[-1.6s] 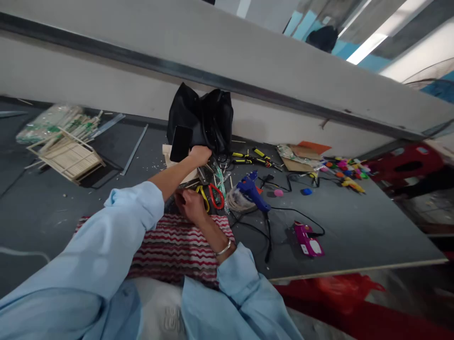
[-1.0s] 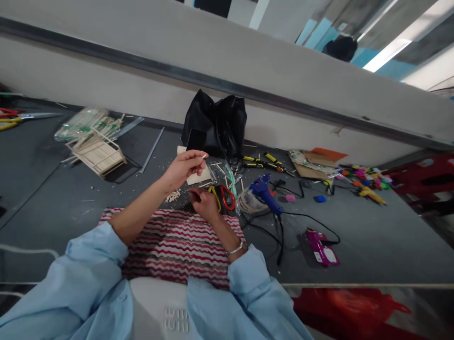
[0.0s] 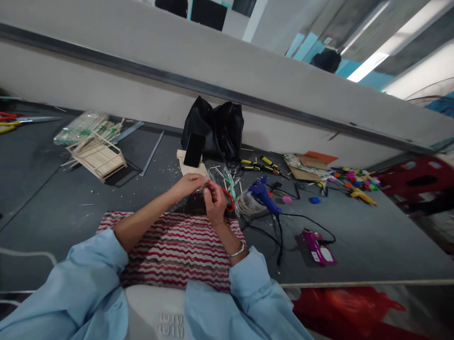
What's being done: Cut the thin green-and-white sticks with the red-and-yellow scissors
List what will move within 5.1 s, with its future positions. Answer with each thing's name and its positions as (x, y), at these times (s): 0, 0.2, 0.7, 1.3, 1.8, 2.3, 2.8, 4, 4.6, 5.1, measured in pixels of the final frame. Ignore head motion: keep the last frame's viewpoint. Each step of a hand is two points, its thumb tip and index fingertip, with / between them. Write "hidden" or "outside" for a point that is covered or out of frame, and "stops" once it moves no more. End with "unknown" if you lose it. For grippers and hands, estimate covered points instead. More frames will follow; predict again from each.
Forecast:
red-and-yellow scissors: (227, 197) (227, 197) (227, 197) (227, 197) (227, 197) (227, 197) (219, 195) (227, 179) (215, 185) (216, 184)
short thin pale stick: (207, 182) (206, 185) (205, 185) (204, 186) (206, 186) (198, 172) (194, 170) (217, 165) (215, 165) (212, 168)
left hand: (211, 177)/(199, 187) (211, 179)/(202, 191) (205, 184)/(198, 192) (203, 183)/(197, 194) (204, 187)/(198, 194) (201, 172)/(198, 173) (195, 168)/(195, 172) (215, 162)/(213, 164) (215, 167)/(211, 168) (212, 170)/(208, 170)
right hand: (206, 189)/(206, 181) (206, 188)/(204, 185) (203, 188)/(201, 188) (201, 190)/(200, 191) (207, 189)/(204, 194) (204, 189)/(202, 193) (216, 190)/(219, 186) (213, 184)/(219, 173) (205, 191)/(214, 178) (211, 190)/(212, 176)

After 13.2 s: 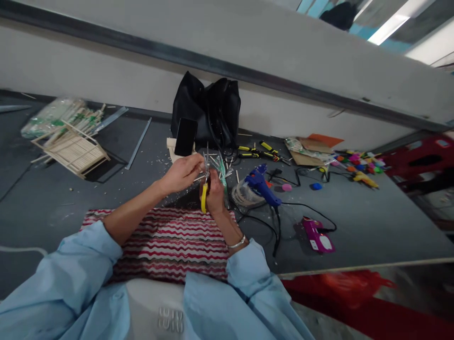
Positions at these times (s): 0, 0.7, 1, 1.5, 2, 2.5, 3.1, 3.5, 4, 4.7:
short thin pale stick: (204, 165) (205, 167) (206, 167) (205, 164) (204, 161) (199, 155) (195, 155) (197, 151) (197, 150) (200, 154)
left hand: (203, 165)/(202, 169) (203, 166)/(202, 173) (203, 166)/(200, 173) (202, 164)/(201, 171) (203, 162)/(201, 170) (199, 154)/(196, 167) (192, 159)/(194, 165) (197, 151)/(197, 154) (195, 152)/(197, 151) (199, 156)/(198, 155)
right hand: (203, 182)/(204, 167) (201, 187)/(202, 167) (201, 186)/(201, 168) (204, 184)/(203, 167) (200, 188)/(198, 169) (195, 192)/(194, 175) (192, 191)/(189, 183) (193, 190)/(191, 178) (195, 192)/(191, 175) (200, 188)/(202, 168)

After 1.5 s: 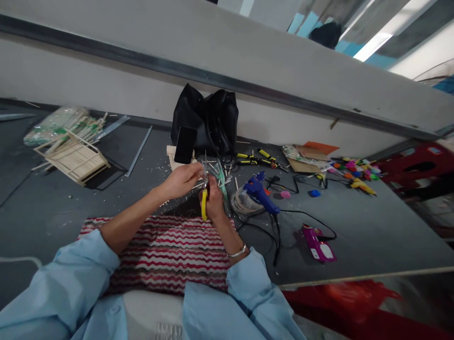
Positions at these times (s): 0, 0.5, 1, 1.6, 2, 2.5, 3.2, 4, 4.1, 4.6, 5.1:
red-and-yellow scissors: (206, 186) (205, 186) (204, 189) (202, 188) (202, 188) (197, 190) (203, 187) stops
short thin pale stick: (204, 171) (202, 168) (197, 163) (194, 163) (195, 159) (195, 158) (198, 162) (199, 168) (199, 168) stops
left hand: (201, 172)/(199, 178) (201, 170)/(200, 177) (197, 162)/(195, 174) (191, 167)/(192, 173) (196, 159)/(196, 162) (194, 160)/(195, 158) (198, 164)/(196, 163) (201, 170)/(197, 174) (201, 171)/(196, 175) (200, 171)/(196, 175) (204, 170)/(201, 175)
right hand: (202, 191)/(202, 173) (199, 195)/(197, 176) (194, 199)/(193, 182) (191, 198)/(187, 189) (192, 197)/(190, 185) (194, 199)/(190, 182) (199, 194)/(200, 175) (202, 194)/(202, 174) (202, 194)/(202, 174) (202, 194)/(202, 174) (203, 191)/(204, 173)

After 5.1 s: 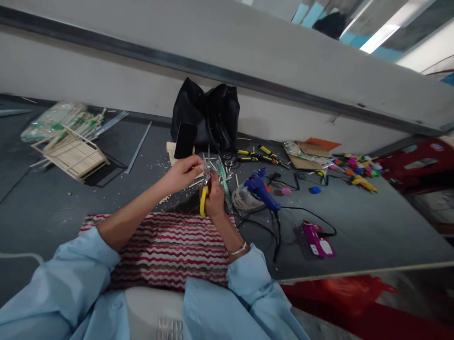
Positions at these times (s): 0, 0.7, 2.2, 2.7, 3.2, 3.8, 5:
left hand: (205, 167)/(202, 172) (202, 170)/(200, 176) (202, 168)/(201, 175) (204, 166)/(201, 174) (204, 161)/(201, 167) (196, 160)/(191, 174) (197, 164)/(189, 172)
right hand: (204, 188)/(205, 170) (202, 190)/(202, 170) (201, 191)/(201, 171) (201, 191)/(203, 171) (196, 194)/(197, 178) (189, 196)/(189, 182) (188, 199)/(189, 190)

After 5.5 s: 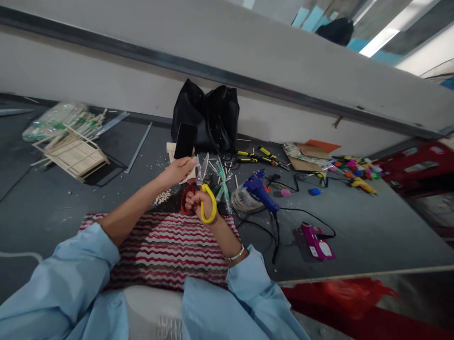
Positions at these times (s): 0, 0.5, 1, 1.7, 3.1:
right hand: (193, 198)/(197, 195) (197, 196)/(195, 176) (198, 193)/(199, 170) (198, 194)/(198, 170) unknown

